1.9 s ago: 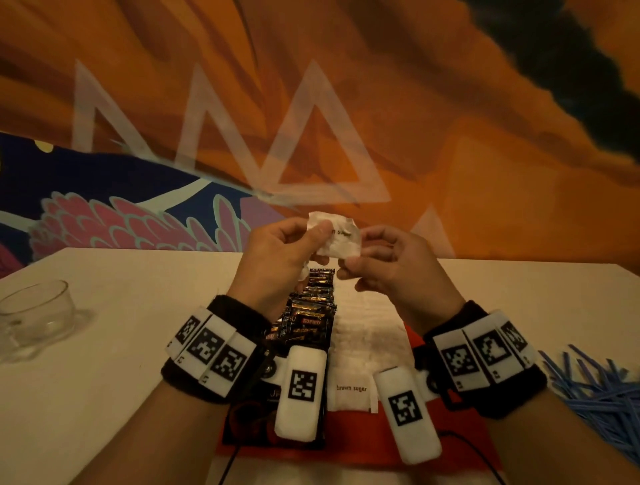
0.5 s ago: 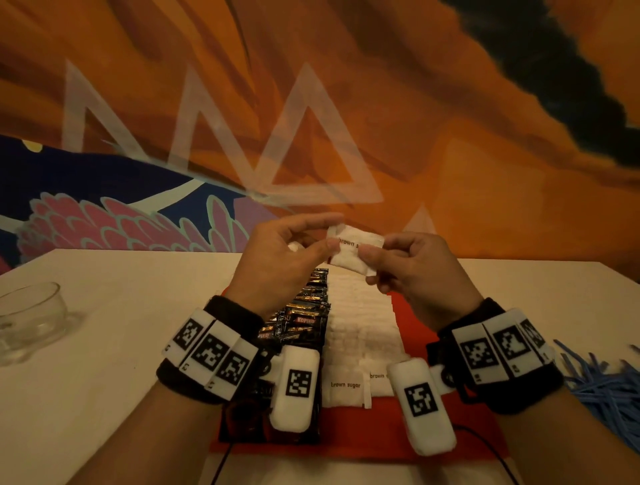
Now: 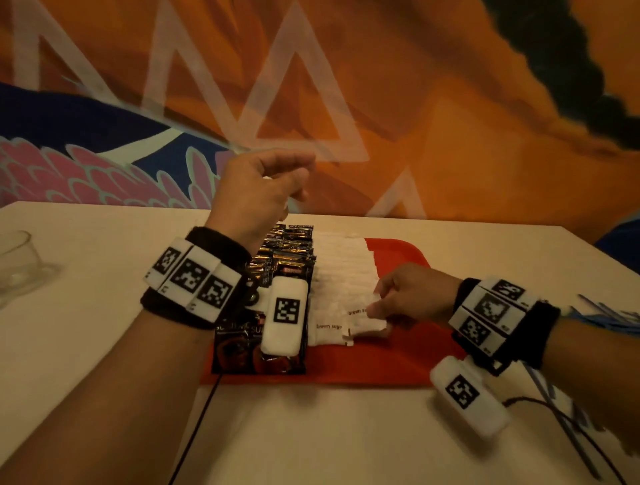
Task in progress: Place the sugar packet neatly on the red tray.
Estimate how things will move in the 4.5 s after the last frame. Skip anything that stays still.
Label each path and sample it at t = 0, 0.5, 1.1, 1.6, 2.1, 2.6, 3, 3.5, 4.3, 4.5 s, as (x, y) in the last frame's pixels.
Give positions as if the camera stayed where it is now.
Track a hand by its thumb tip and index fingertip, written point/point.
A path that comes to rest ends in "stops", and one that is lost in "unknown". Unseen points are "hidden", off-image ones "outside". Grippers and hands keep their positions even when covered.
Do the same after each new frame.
white brown-sugar packet: (364, 316) (367, 334) (361, 327) stops
white brown-sugar packet: hidden hidden (289, 207) (310, 211) (333, 184) (340, 195) (322, 177) (327, 189) (332, 220) (331, 285)
left hand: (304, 174)/(314, 156) (296, 166)/(306, 150) (286, 142)/(310, 171) (294, 154)/(320, 192) (327, 165)/(340, 197) (329, 203)/(336, 203) (317, 175)/(324, 179) (320, 166)/(327, 177) (303, 158)/(308, 178) (291, 147)/(298, 164)
right hand: (366, 310)/(373, 312) (363, 322)/(372, 298) (329, 271)/(334, 264) (291, 223)/(302, 204) (320, 194)/(334, 188) (348, 173)/(343, 174) (330, 191)/(337, 184) (347, 165)/(344, 174) (335, 231)/(339, 226) (337, 291)/(344, 278)

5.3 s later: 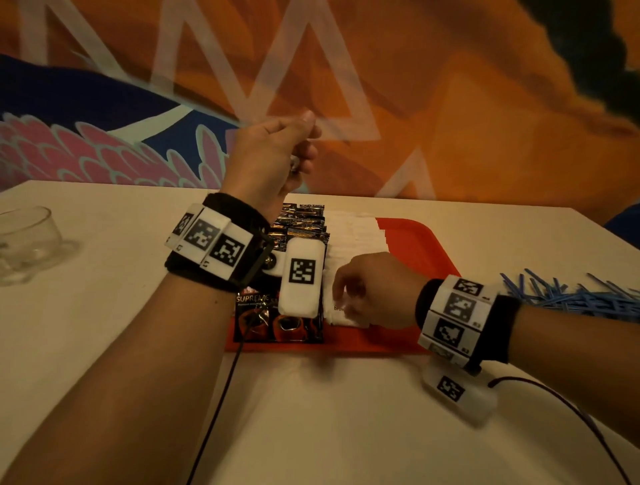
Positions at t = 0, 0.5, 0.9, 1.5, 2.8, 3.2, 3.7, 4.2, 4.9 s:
white brown-sugar packet: (294, 164) (305, 176) (324, 189) (345, 155) (362, 153) (385, 237) (386, 299) (389, 315) (382, 317)
left hand: (310, 116)/(317, 132) (309, 110)/(331, 149) (325, 133)/(348, 166) (345, 167)/(343, 167) (349, 163)/(358, 121) (351, 167)/(353, 138) (344, 156)/(348, 128) (343, 157)/(347, 130) (348, 164)/(354, 138)
right hand: (343, 305)/(334, 298) (336, 259)/(336, 249) (319, 196)/(329, 193) (351, 168)/(353, 165) (365, 156)/(372, 126) (384, 235)/(391, 232) (383, 308)/(390, 288) (383, 303)/(398, 282) (377, 313)/(366, 303)

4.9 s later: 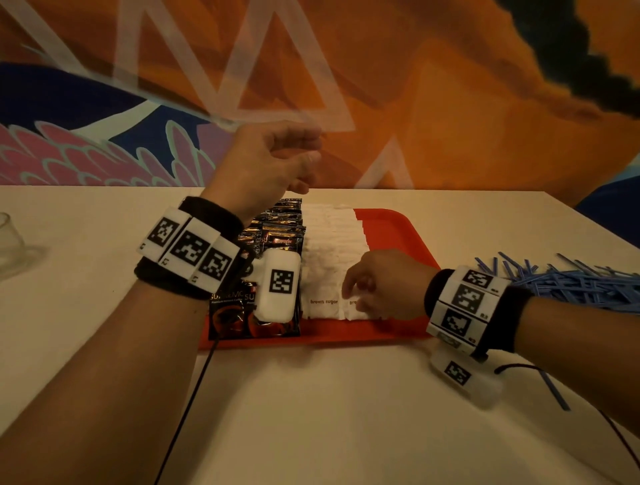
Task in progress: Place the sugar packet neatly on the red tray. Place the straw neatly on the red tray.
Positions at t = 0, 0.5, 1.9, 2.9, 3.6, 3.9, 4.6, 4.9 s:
bunch of blue straws: hidden hidden (542, 306) (539, 293) (478, 268) (477, 267) (464, 235) (491, 227)
left hand: (315, 155)/(320, 128) (325, 157)/(330, 141) (526, 288)/(512, 299) (512, 306)/(491, 279) (454, 266)/(438, 257) (480, 267)/(464, 265) (482, 220)/(472, 225) (505, 211)/(512, 219)
right hand: (353, 303)/(343, 294) (368, 277)/(364, 260) (555, 313)/(551, 298) (563, 315)/(558, 307) (555, 310)/(547, 298) (551, 310)/(552, 302) (539, 286)/(532, 293) (550, 163)/(542, 192)

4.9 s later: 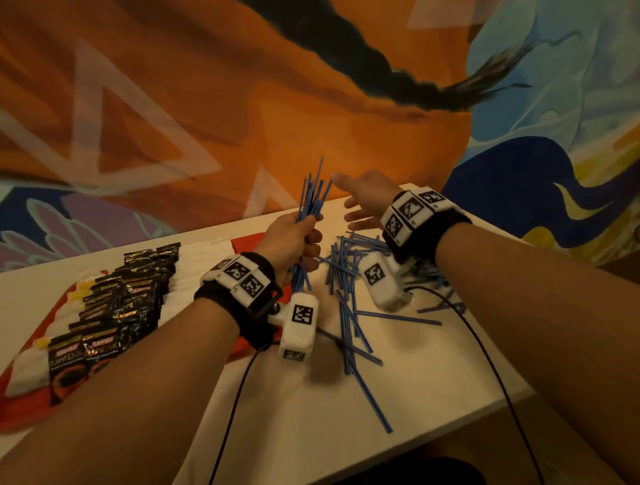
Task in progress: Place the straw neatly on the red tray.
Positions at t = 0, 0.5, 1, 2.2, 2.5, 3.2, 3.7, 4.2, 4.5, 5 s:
bunch of blue straws: (306, 232) (283, 249) (255, 248) (246, 244) (236, 246) (188, 224) (175, 235) (181, 230) (187, 231) (203, 232)
single blue straw: hidden hidden hidden hidden hidden (219, 285) (243, 222) (192, 226) hidden hidden
left hand: (311, 217)/(322, 221) (294, 234)/(308, 232) (266, 232)/(264, 199) (267, 227)/(264, 247) (264, 230)/(245, 249) (203, 200)/(203, 217) (171, 203)/(180, 225) (179, 193)/(204, 224) (203, 198)/(205, 228) (227, 213)/(202, 245)
right hand: (328, 172)/(346, 193) (296, 185)/(296, 181) (275, 182)/(270, 177) (253, 157)/(237, 160) (209, 186)/(220, 179) (200, 285)/(227, 287) (225, 224)/(241, 247) (192, 250)/(201, 254) (191, 254)/(205, 261) (151, 101)/(182, 118)

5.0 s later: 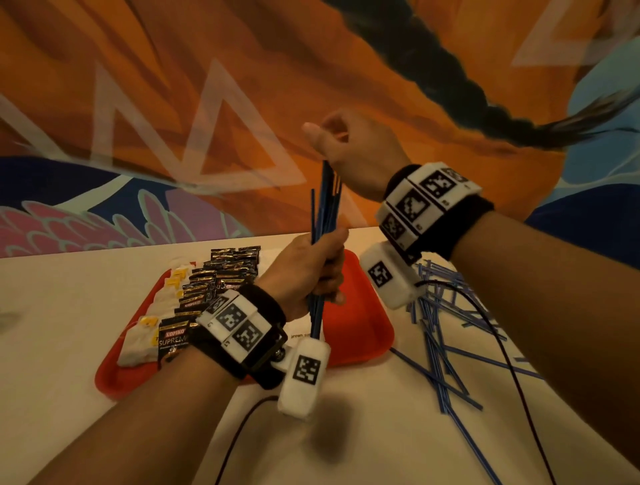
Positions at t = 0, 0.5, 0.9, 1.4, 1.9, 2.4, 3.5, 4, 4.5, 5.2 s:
bunch of blue straws: (322, 245) (313, 246) (276, 201) (296, 214) (296, 240) (280, 210) (257, 203) (258, 203) (260, 202) (276, 205)
left hand: (347, 230)/(323, 258) (343, 224)/(316, 253) (299, 172)/(287, 207) (318, 216)/(299, 236) (280, 245)/(282, 251) (270, 213)/(273, 198) (246, 168)/(248, 195) (228, 168)/(237, 203) (232, 169)/(234, 203) (279, 194)/(292, 198)
right hand: (306, 122)/(318, 137) (294, 140)/(292, 169) (318, 229)/(294, 286) (351, 126)/(327, 176) (302, 265)/(301, 248) (299, 212)/(312, 215) (255, 188)/(250, 188) (259, 223)/(260, 198) (254, 217)/(258, 197) (297, 231)/(295, 206)

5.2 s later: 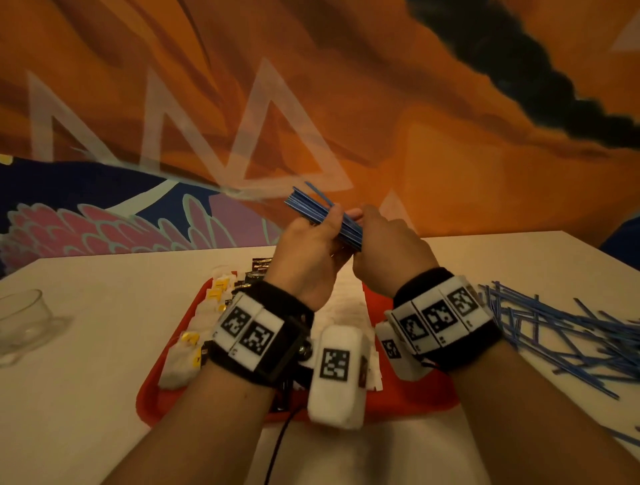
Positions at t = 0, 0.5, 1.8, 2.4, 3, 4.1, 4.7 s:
bunch of blue straws: (335, 222) (371, 265) (402, 297) (403, 300) (403, 293) stops
bunch of blue straws: hidden hidden hidden hidden (532, 426) (519, 358) (516, 350)
left hand: (338, 208)/(353, 214) (374, 253)/(378, 256) (402, 284)/(404, 281) (396, 287)/(400, 291) (531, 429)/(554, 416) (532, 324)/(492, 313) (514, 345)/(493, 323)
right hand: (355, 251)/(352, 220) (398, 297)/(401, 280) (448, 307)/(427, 301) (450, 298)/(425, 296) (554, 345)/(544, 323) (543, 323)/(521, 314) (567, 319)/(547, 309)

